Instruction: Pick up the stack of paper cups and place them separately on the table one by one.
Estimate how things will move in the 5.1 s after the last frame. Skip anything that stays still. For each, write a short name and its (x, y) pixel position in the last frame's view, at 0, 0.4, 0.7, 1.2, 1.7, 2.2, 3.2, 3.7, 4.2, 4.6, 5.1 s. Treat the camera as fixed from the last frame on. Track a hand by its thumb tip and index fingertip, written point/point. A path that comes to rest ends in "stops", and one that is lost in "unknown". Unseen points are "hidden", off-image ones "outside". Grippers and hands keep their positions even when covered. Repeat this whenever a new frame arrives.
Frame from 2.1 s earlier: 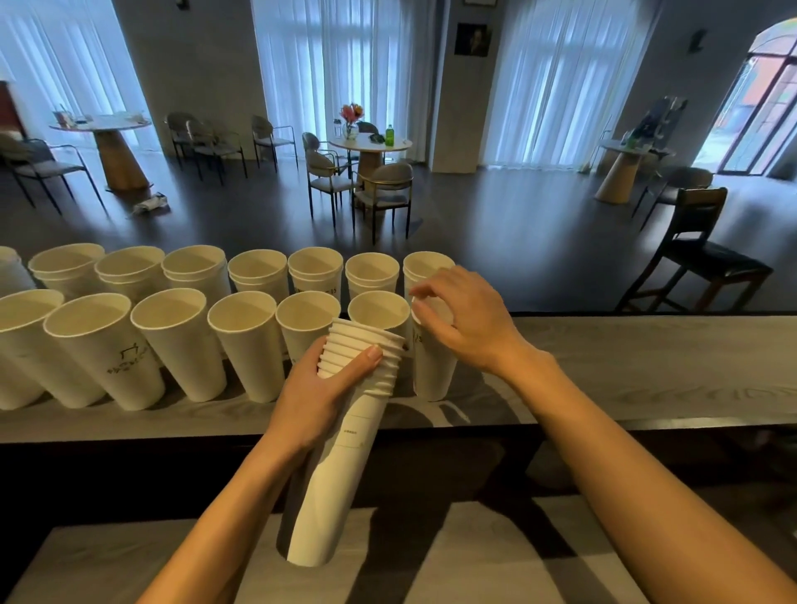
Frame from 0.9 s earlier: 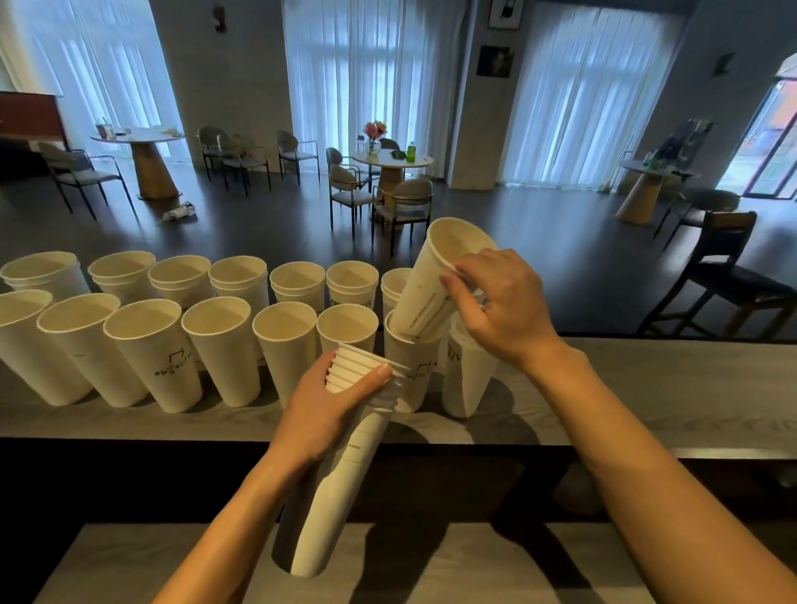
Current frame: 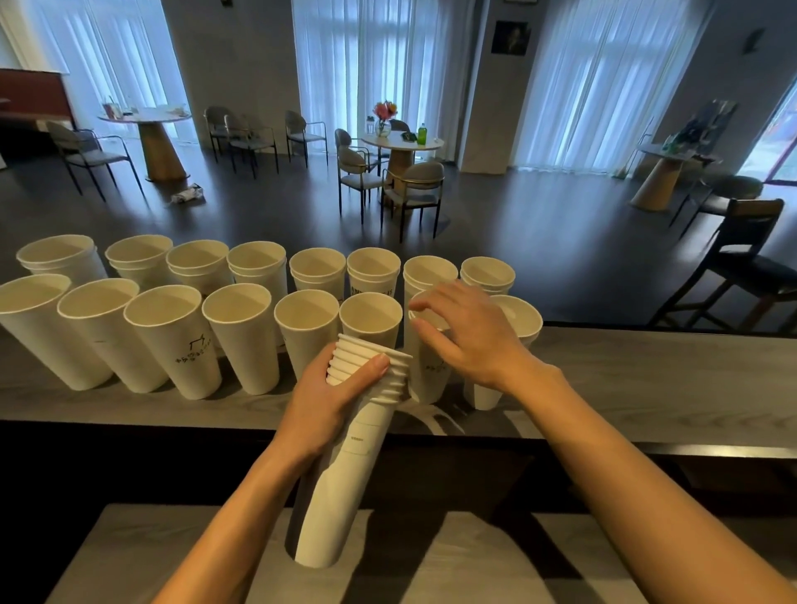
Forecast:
stack of white paper cups: (346, 448) (300, 450) (271, 451) (266, 455) (269, 452) (235, 460) (141, 464) (156, 455) (161, 442) (161, 439) (124, 441)
white paper cup: hidden hidden (315, 339) (378, 251) (361, 343) (360, 339) (356, 329) stops
white paper cup: hidden hidden hidden hidden hidden hidden (193, 336) (263, 258) (275, 339) (281, 337) (246, 336)
left hand: (383, 360)/(380, 348) (339, 354)/(342, 345) (314, 364)/(319, 345) (315, 351)/(314, 351) (314, 345)/(309, 340) (271, 356)/(279, 343) (195, 365)/(214, 351) (199, 350)/(218, 349) (205, 341)/(222, 342) (201, 339)/(217, 337) (151, 327)/(186, 330)
right hand: (412, 316)/(408, 305) (343, 352)/(330, 363) (322, 347)/(322, 344) (388, 248)/(401, 237) (355, 326)/(360, 335) (348, 321)/(359, 330) (220, 341)/(224, 343) (275, 262)/(287, 254) (268, 322)/(282, 332) (271, 328)/(286, 330) (177, 318)/(182, 318)

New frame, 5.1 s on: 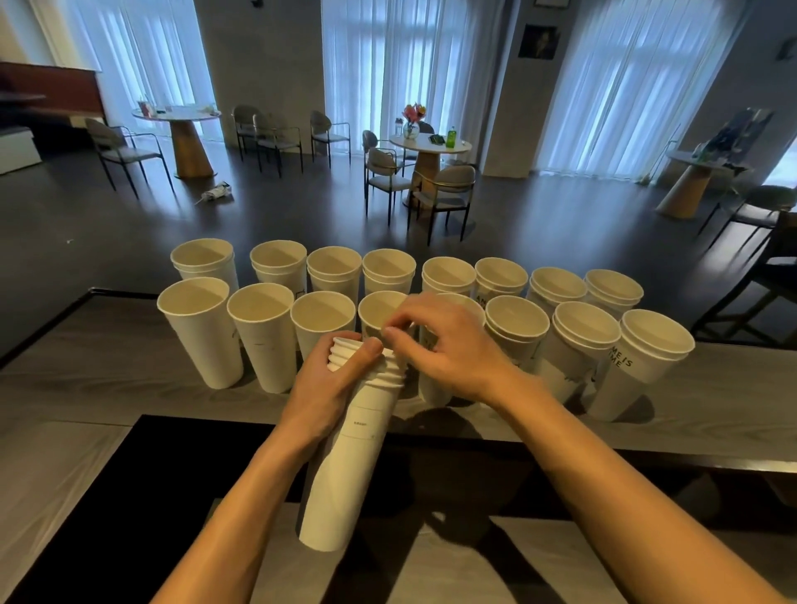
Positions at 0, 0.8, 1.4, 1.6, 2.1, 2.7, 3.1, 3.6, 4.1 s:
stack of white paper cups: (347, 445) (283, 452) (293, 426) (290, 428) (277, 432) (224, 440) (194, 439) (187, 444) (185, 446)
white paper cup: hidden (334, 329) (401, 267) (391, 289) (372, 339) (354, 324) stops
left hand: (383, 337)/(370, 337) (332, 388)/(320, 351) (336, 347)/(309, 315) (325, 353)/(307, 318) (312, 359)/(298, 323) (267, 365)/(271, 342) (240, 371)/(249, 340) (235, 374)/(255, 343) (232, 373)/(249, 337)
right hand: (386, 327)/(384, 326) (352, 310)/(351, 326) (407, 270)/(408, 265) (383, 287)/(387, 292) (360, 325)/(374, 333) (266, 360)/(250, 362) (247, 374)/(235, 367) (256, 376)/(241, 374) (245, 361)/(255, 362)

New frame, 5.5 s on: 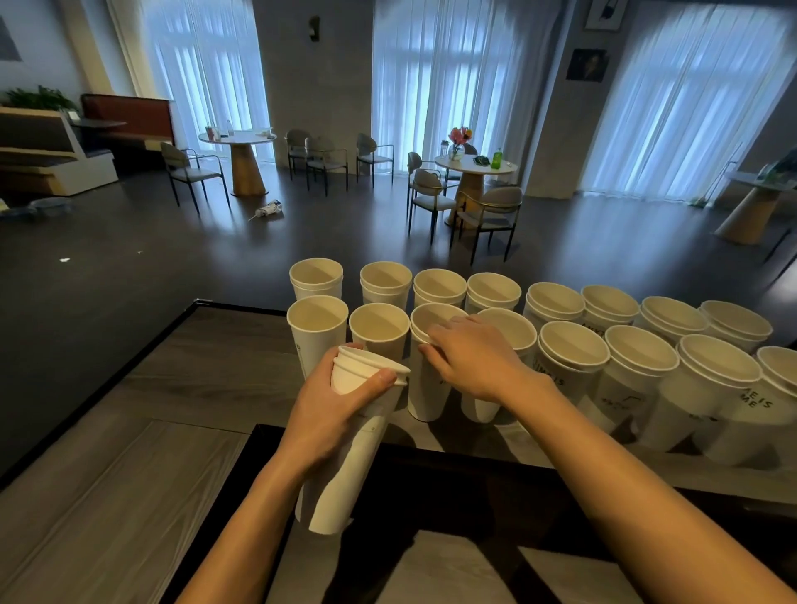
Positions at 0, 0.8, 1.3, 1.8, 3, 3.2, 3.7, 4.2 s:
stack of white paper cups: (349, 442) (289, 461) (284, 430) (289, 437) (263, 444) (268, 382) (294, 242) (297, 331)
white paper cup: (432, 360) (499, 350) stops
white paper cup: hidden (335, 360) (367, 286) (376, 295) (425, 348) stops
left hand: (386, 371)/(366, 335) (349, 387)/(335, 358) (330, 358)/(302, 327) (329, 361)/(306, 333) (266, 352)/(288, 337) (269, 368)/(280, 347) (242, 372)/(253, 361) (252, 367)/(261, 357)
right hand: (418, 341)/(430, 343) (344, 383)/(341, 373) (399, 262)/(400, 250) (364, 299)/(369, 287) (278, 397)/(284, 392) (285, 347)/(285, 346) (307, 240)/(325, 232) (286, 317)/(302, 320)

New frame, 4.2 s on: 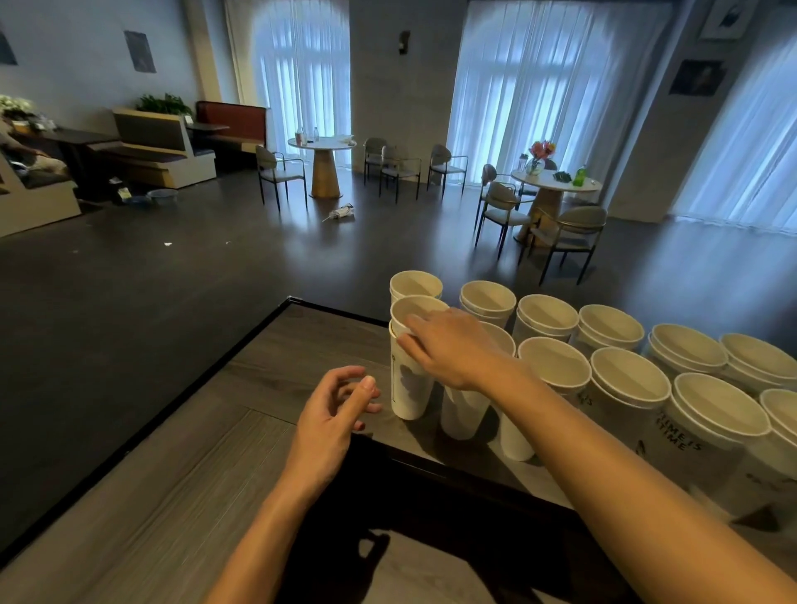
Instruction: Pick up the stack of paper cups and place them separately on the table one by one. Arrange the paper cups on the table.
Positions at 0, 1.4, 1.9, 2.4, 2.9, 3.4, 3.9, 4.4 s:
stack of white paper cups: (415, 349) (409, 366) (401, 360) stops
doubled white paper cup: (487, 303) (487, 303) (487, 303) (487, 303) (475, 301) (459, 303) (466, 302) (466, 302)
left hand: (368, 379)/(370, 368) (424, 417)/(396, 382) (412, 414)/(383, 375) (412, 407)/(364, 351) (446, 435)/(433, 391) (456, 422)/(431, 376) (464, 427)/(448, 405) (580, 403)/(567, 353)
right hand: (398, 331)/(410, 335) (470, 383)/(464, 351) (461, 373)/(459, 354) (467, 303)/(470, 295) (474, 300)/(475, 306) (457, 301)/(455, 304) (495, 288)/(489, 280) (608, 341)/(607, 343)

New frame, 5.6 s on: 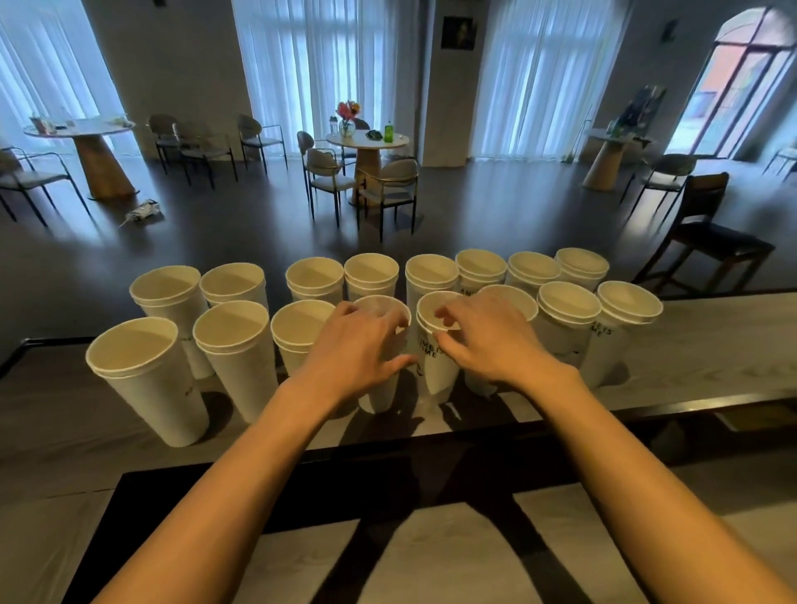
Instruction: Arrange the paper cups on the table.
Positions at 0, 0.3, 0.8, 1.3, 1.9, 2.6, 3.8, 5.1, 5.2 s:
white paper cup: (305, 342) (305, 342) (305, 342) (305, 342) (305, 342) (305, 342) (322, 357) stops
left hand: (418, 350)/(409, 321) (409, 346)/(412, 326) (444, 306)/(428, 299) (412, 266)/(404, 255) (326, 267)/(333, 255) (323, 279)/(325, 279) (342, 338)/(338, 338) (420, 300)/(412, 298) (440, 297)/(433, 292)
right hand: (435, 329)/(436, 314) (437, 340)/(442, 340) (445, 344)/(446, 341) (443, 350)/(439, 329) (393, 280)/(373, 260) (384, 285)/(379, 289) (369, 342)/(387, 340) (441, 295)/(438, 294) (458, 292)/(454, 288)

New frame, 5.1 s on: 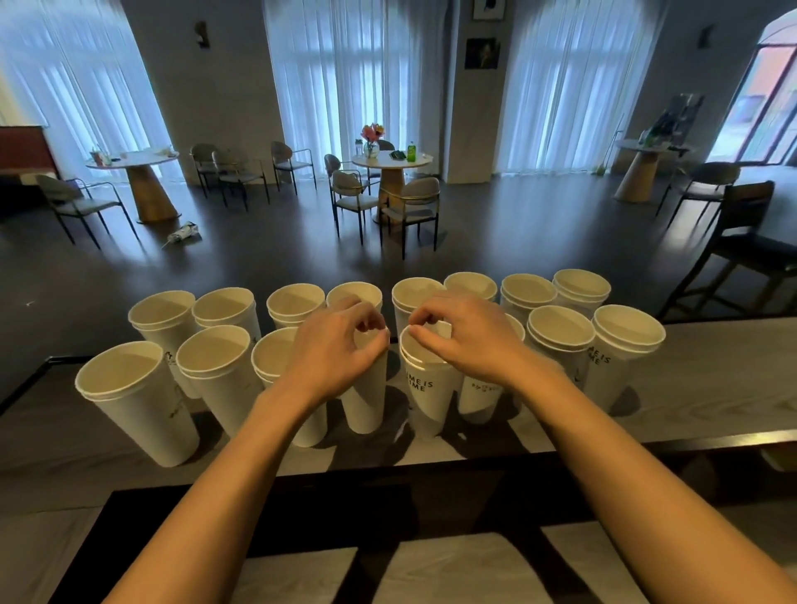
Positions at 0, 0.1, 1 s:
left hand: (389, 328)/(383, 326) (408, 326)/(403, 320) (415, 266)/(394, 232)
right hand: (408, 324)/(408, 322) (426, 321)/(424, 316) (513, 243)/(492, 260)

